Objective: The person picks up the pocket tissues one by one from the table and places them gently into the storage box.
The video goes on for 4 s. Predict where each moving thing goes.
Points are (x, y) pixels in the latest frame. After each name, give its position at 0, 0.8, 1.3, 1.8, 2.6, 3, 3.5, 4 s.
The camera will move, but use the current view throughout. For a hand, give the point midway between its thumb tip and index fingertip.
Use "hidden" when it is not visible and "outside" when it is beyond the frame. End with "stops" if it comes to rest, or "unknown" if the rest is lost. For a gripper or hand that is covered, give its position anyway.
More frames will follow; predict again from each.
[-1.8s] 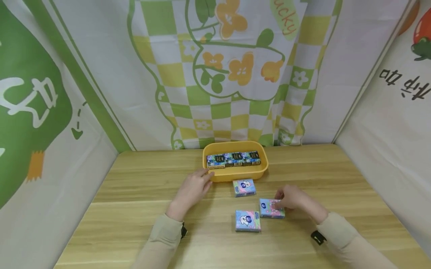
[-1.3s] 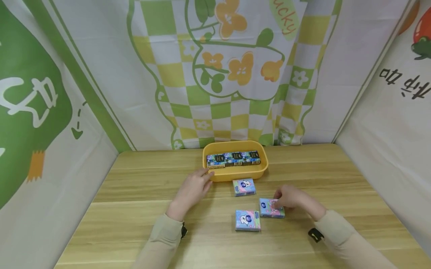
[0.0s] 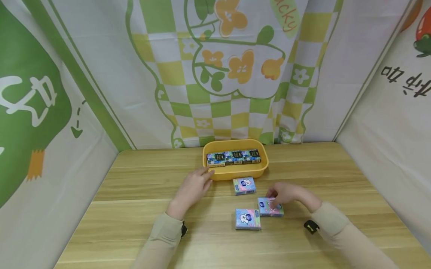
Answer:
pastel blue tissue pack: (271, 207) (271, 208) (271, 208) (271, 209) (274, 196) (272, 185) (268, 174) (264, 168)
right hand: (262, 202) (258, 203) (258, 203) (260, 204) (262, 189) (264, 181) (263, 170) (260, 165)

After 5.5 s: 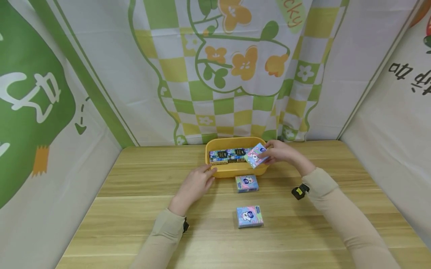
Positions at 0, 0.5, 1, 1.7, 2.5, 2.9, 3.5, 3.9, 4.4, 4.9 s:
pastel blue tissue pack: (257, 155) (255, 155) (252, 155) (248, 155) (245, 156) (243, 157) (241, 158) (240, 159) (237, 160) (235, 161)
right hand: (254, 152) (250, 149) (246, 150) (243, 150) (241, 151) (239, 152) (237, 153) (236, 153) (233, 155) (231, 157)

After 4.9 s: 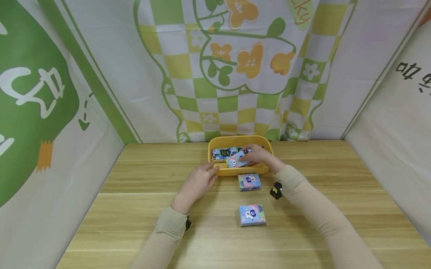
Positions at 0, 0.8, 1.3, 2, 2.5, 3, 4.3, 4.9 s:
pastel blue tissue pack: (238, 160) (233, 162) (232, 163) (227, 163) (225, 164) stops
right hand: (234, 155) (230, 157) (229, 159) (227, 162) (225, 162) stops

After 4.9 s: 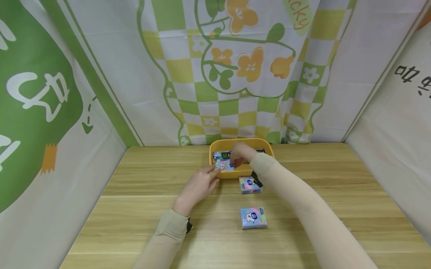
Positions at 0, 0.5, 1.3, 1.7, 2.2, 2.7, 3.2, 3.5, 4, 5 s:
right hand: (226, 161) (225, 160) (224, 161) (224, 159) (227, 158) (235, 163) (238, 163) (239, 163) (244, 172) (248, 190)

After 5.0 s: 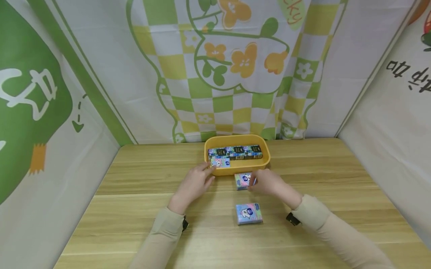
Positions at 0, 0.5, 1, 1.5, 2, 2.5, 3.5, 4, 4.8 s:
right hand: (243, 187) (242, 193) (241, 196) (243, 204) (242, 205) (242, 206) (243, 206) (245, 208) (243, 201)

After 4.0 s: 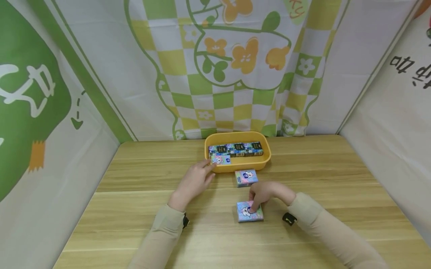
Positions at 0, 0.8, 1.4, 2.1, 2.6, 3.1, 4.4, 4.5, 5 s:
pastel blue tissue pack: (250, 211) (248, 205) (250, 196) (251, 181) (250, 173) (249, 165) (244, 154) stops
right hand: (245, 205) (244, 198) (246, 190) (247, 175) (246, 167) (245, 160) (240, 151) stops

